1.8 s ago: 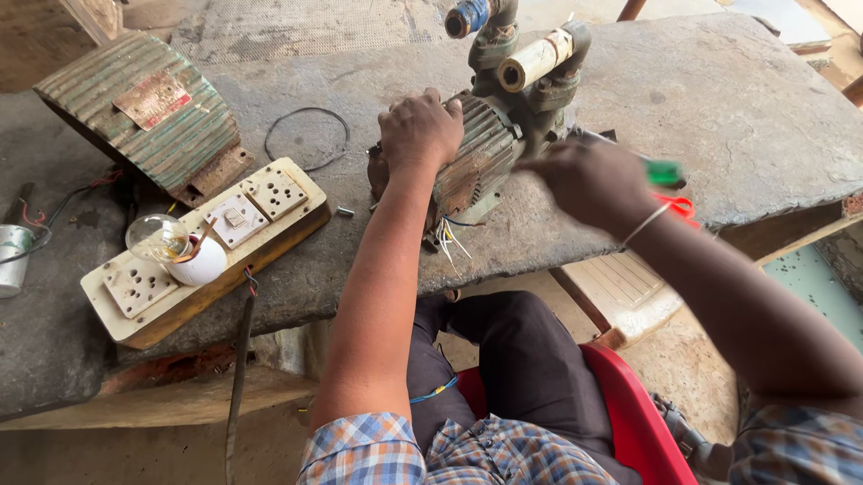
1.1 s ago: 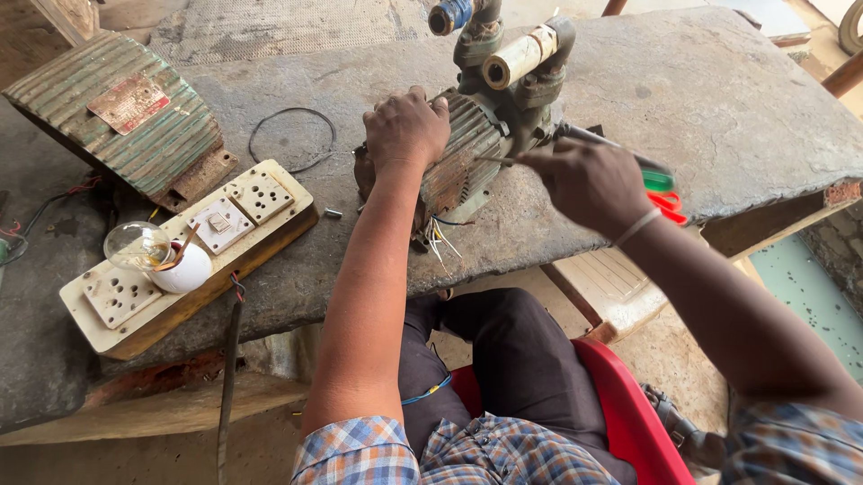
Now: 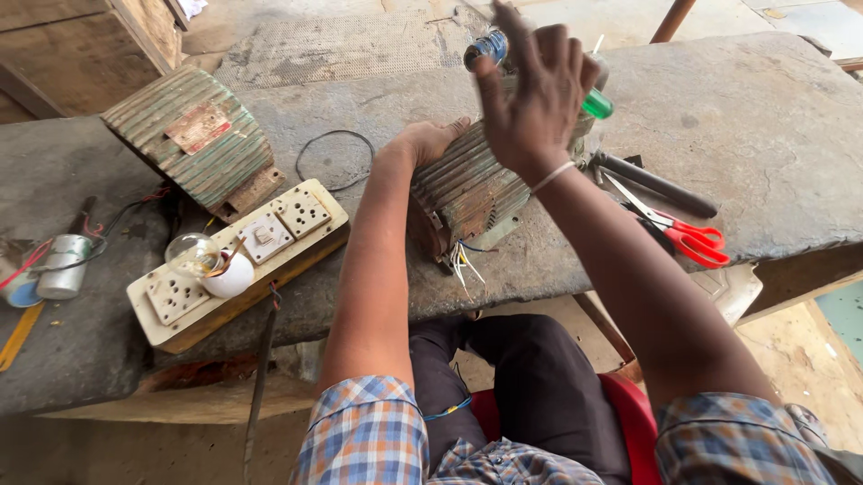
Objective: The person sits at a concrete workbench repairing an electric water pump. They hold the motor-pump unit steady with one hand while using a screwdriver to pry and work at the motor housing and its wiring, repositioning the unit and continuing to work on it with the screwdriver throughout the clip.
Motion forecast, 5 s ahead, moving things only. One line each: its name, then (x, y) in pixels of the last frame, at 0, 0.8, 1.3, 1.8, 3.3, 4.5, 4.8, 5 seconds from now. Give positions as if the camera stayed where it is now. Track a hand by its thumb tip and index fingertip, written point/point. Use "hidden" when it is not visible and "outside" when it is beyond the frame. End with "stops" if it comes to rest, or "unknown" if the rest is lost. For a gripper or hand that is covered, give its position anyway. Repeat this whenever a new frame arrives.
green electric water pump with pipe fittings: (491, 156) (496, 173) (485, 166) (466, 166) (429, 160) (440, 161) stops
green-handled screwdriver: (539, 61) (676, 220) (556, 378) (583, 456) (486, 274) (487, 228) (483, 239) (486, 214)
left hand: (479, 117)/(454, 137) (417, 123)/(416, 130) outside/(499, 22) (417, 4)/(456, 26) (346, 33)/(385, 35) (361, 33)/(399, 35) (360, 28)/(398, 33) (372, 32)/(375, 17)
right hand: (488, 58)/(514, 3) (666, 216)/(687, 176) (566, 394)/(560, 361) (592, 432)/(567, 410) (500, 337)/(503, 316) (467, 284)/(477, 287) (462, 315)/(485, 313) (468, 302)/(490, 294)

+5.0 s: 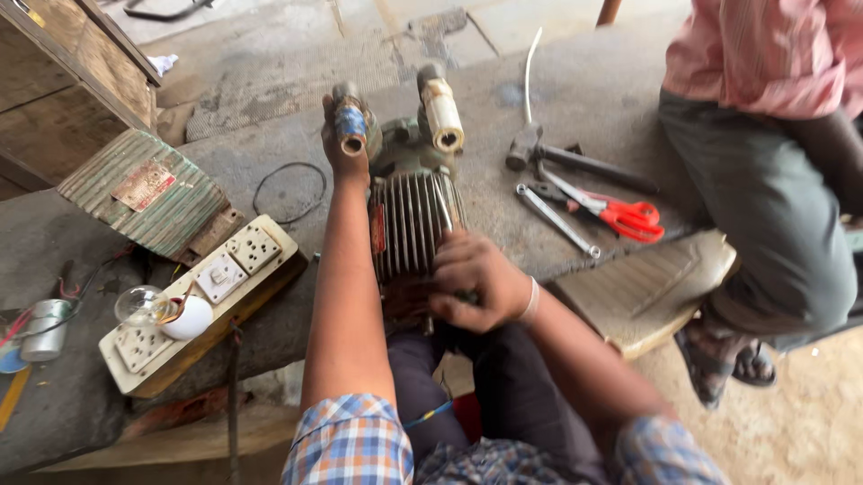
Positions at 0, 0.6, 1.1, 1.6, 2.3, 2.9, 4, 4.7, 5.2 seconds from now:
green electric water pump with pipe fittings: (411, 189) (411, 189) (414, 186) (425, 182) stops
green-handled screwdriver: (453, 245) (453, 290) (480, 330) (459, 249) (492, 338) (463, 290) (488, 347) (484, 304) (517, 360)
left hand: (330, 85)/(333, 69) (319, 80)/(333, 65) (327, 79)/(353, 70) (362, 83)/(353, 72) (345, 81)/(369, 82) (341, 79)/(370, 71) (339, 78)/(361, 72) (343, 79)/(356, 66) (347, 82)/(353, 69)
right hand: (446, 333)/(467, 322) (448, 383)/(473, 378) (476, 362)/(476, 356) (463, 288)/(469, 291) (503, 414)/(518, 399) (474, 423)/(480, 395) (500, 445)/(516, 420) (491, 395)/(503, 384) (502, 424)/(521, 418)

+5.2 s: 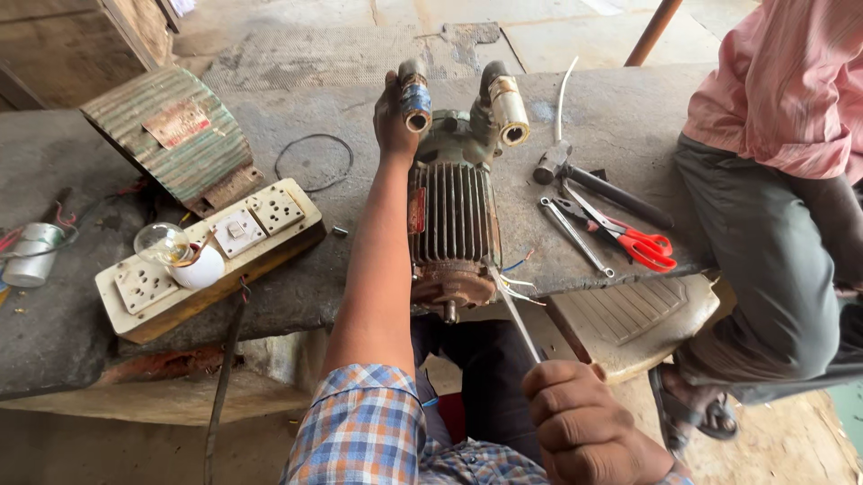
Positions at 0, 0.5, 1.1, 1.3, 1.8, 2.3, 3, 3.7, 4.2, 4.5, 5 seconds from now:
green-handled screwdriver: (539, 366) (516, 319) (516, 317) (497, 262) (492, 313) (491, 321) (499, 301) (478, 294) (477, 328) (505, 348) (558, 357)
left hand: (391, 62)/(396, 50) (391, 63)/(419, 65) (391, 64)/(412, 60) (403, 66)/(418, 64) (405, 142)/(397, 126) (391, 252)/(388, 235) (380, 253)/(378, 241) stops
right hand: (520, 428)/(534, 424) (545, 422)/(546, 396) (534, 380)/(533, 368) (510, 357)/(508, 336) (492, 385)/(499, 383) (484, 367)/(490, 361) (522, 338)/(510, 333) (479, 403)/(489, 390) (474, 440)/(506, 401) (543, 479)/(553, 423) (577, 449)/(586, 433)

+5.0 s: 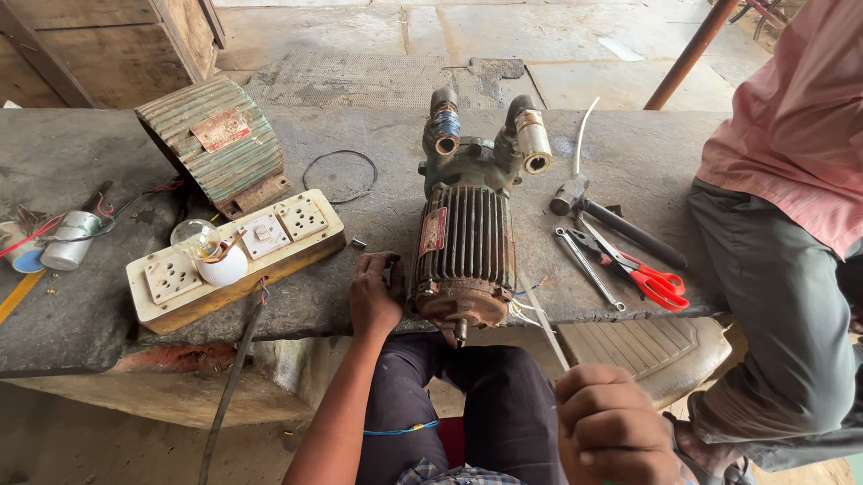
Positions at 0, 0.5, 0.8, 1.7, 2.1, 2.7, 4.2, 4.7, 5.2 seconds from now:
green-handled screwdriver: (568, 370) (523, 371) (529, 367) (514, 360) (498, 360) (503, 373) (564, 318) (516, 366) (493, 363)
right hand: (581, 462)/(591, 449) (550, 481)/(551, 451) (553, 473)/(567, 435) (510, 449)/(530, 418) (497, 461)/(506, 440) (497, 449)/(501, 431) (610, 381)/(590, 368) outside/(545, 448) (483, 436)/(508, 420)

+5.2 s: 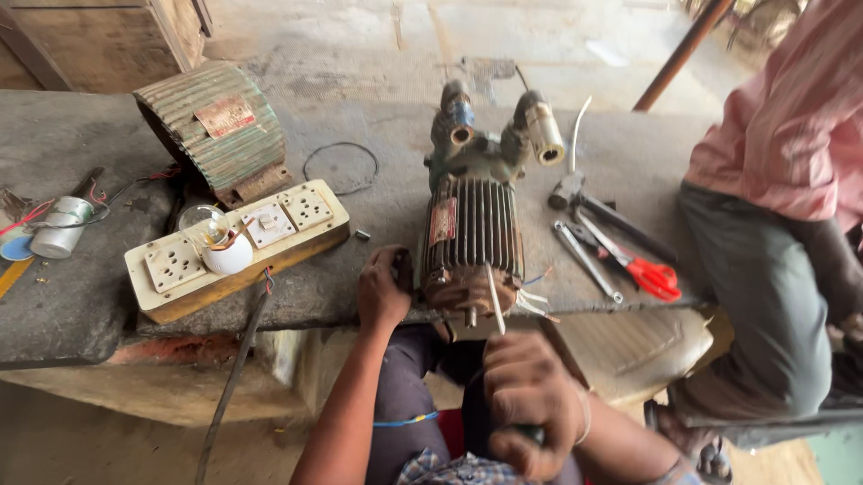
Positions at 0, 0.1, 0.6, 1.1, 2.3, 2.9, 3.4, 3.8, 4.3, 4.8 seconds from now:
green-handled screwdriver: (504, 339) (500, 325) (507, 343) (537, 342) (540, 365) (539, 328) (553, 347) (519, 288) (526, 246) (524, 288)
right hand: (495, 408)/(519, 393) (494, 408)/(515, 396) (510, 426)/(522, 416) (531, 384)/(544, 393) outside/(574, 438) (620, 419)/(598, 394) (568, 389)/(563, 377) (526, 342)/(523, 342) (560, 281)/(537, 292) (549, 299)/(534, 313)

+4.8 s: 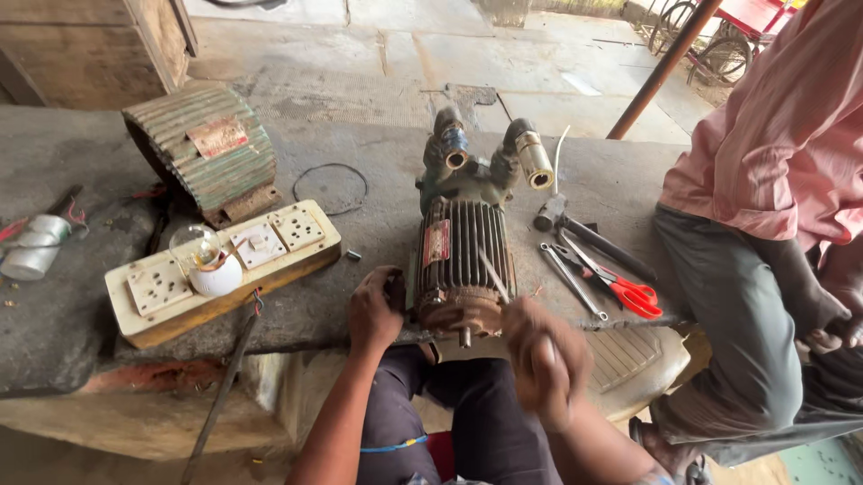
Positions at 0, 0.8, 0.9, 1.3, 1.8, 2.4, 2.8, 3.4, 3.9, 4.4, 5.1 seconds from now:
green-handled screwdriver: (512, 307) (522, 350) (504, 311) (502, 282) (521, 296) (508, 247) (506, 255) (514, 330) (542, 362) (531, 361) (530, 372)
right hand: (537, 317)/(522, 332) (560, 396)/(543, 385) (508, 323)/(515, 305) (500, 294)/(493, 306) (548, 311)/(526, 332) (549, 269)/(534, 286) (500, 276)/(502, 284) (536, 418)/(545, 404) (618, 464)/(584, 438) (554, 398)/(568, 418) (520, 421)/(562, 453)

